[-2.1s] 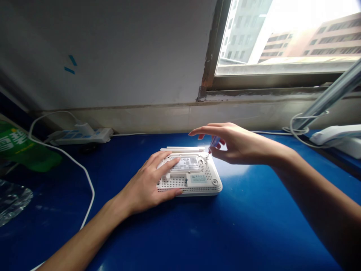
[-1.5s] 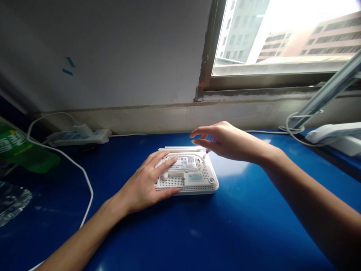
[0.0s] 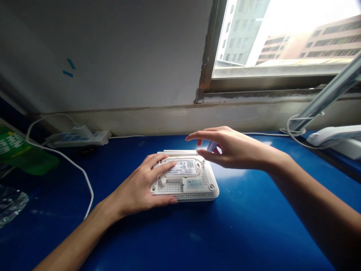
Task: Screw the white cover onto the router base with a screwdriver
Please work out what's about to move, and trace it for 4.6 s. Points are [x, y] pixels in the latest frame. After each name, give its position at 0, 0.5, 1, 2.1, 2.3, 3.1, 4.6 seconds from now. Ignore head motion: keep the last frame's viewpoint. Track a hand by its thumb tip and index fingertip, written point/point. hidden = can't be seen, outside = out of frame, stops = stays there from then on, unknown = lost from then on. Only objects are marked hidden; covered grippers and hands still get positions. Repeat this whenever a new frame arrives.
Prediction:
left hand: [174, 199]/[176, 163] [171, 209]/[175, 166] stops
right hand: [200, 152]/[186, 143] [196, 154]/[188, 151] [200, 151]/[198, 143] [198, 155]/[184, 143] [196, 150]/[190, 150] [197, 152]/[187, 148] [199, 155]/[186, 145]

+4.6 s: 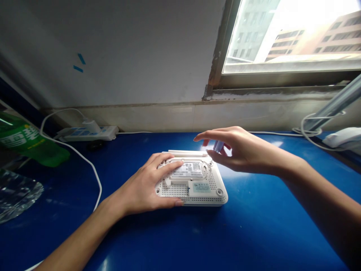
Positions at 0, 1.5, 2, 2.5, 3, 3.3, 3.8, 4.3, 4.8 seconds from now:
small screwdriver with translucent purple handle: [217, 149] [218, 148] [217, 148] [213, 148] [217, 146] [223, 141] [237, 129] [252, 132] [249, 133]
small dark screw: hidden hidden hidden hidden hidden [213, 163] [219, 155] [225, 163] [231, 170]
left hand: [180, 204]/[183, 163] [180, 204]/[182, 163] [180, 203]/[182, 163] [180, 204]/[183, 163] [180, 204]/[182, 163] [181, 186]/[183, 162] [221, 161]/[220, 158] [225, 165]/[227, 167] [221, 163]/[219, 159]
right hand: [208, 153]/[195, 143] [210, 153]/[193, 139] [208, 154]/[194, 139] [206, 156]/[195, 137] [210, 155]/[197, 139] [217, 148]/[204, 130] [229, 140]/[217, 119] [248, 141]/[230, 121] [243, 143]/[236, 120]

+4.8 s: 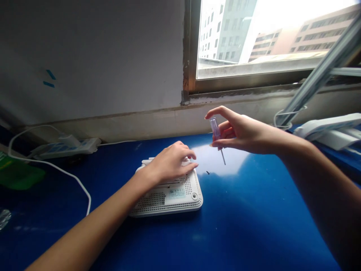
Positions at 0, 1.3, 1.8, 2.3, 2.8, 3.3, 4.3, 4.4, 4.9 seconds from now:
small screwdriver with translucent purple handle: [217, 135] [190, 169] [190, 168] stops
white router with perforated cover: [168, 188] [165, 175] stops
left hand: [198, 166]/[197, 162] [166, 199]/[166, 161] stops
right hand: [212, 146]/[207, 124] [177, 164]/[195, 168] unknown

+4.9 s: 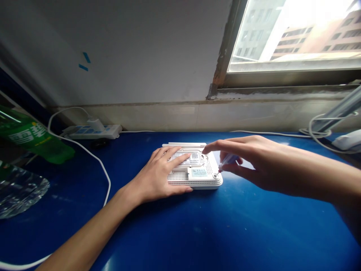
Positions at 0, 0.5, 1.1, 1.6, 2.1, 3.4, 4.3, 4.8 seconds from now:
right hand: [223, 166]/[204, 152] [220, 166]/[197, 150] [209, 165]/[202, 165] [211, 162]/[194, 155] [214, 163]/[192, 150] [216, 164]/[199, 159] [210, 162]/[202, 161] [211, 165]/[201, 163]

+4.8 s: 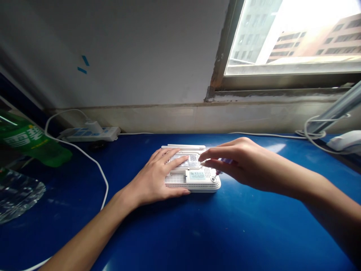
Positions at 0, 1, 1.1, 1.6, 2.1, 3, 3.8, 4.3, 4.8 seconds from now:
right hand: [209, 167]/[199, 165] [209, 164]/[195, 158] [214, 166]/[192, 155] [217, 171]/[191, 155] [221, 172]/[190, 154] [217, 166]/[188, 152] [209, 167]/[194, 160] [211, 171]/[194, 164] [212, 171]/[194, 159]

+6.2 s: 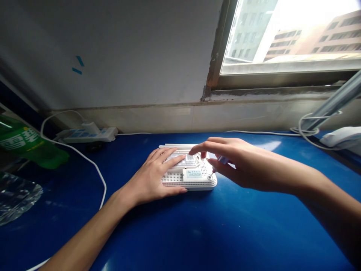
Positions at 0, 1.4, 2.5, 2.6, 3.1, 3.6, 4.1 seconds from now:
small screwdriver with translucent purple handle: [222, 162] [219, 162] [215, 159] [213, 161] [228, 151] [245, 135] [254, 131]
small dark screw: hidden hidden hidden hidden [211, 174] [220, 160] hidden
left hand: [186, 191]/[185, 156] [185, 191]/[186, 156] [186, 192]/[185, 156] [185, 192]/[186, 157] [185, 193]/[184, 156] [220, 164]/[223, 164] [223, 166]/[219, 166]
right hand: [211, 163]/[191, 157] [210, 170]/[195, 162] [212, 169]/[209, 142] [212, 171]/[206, 145] [218, 165]/[228, 126] [232, 148]/[251, 116] [242, 140]/[255, 114]

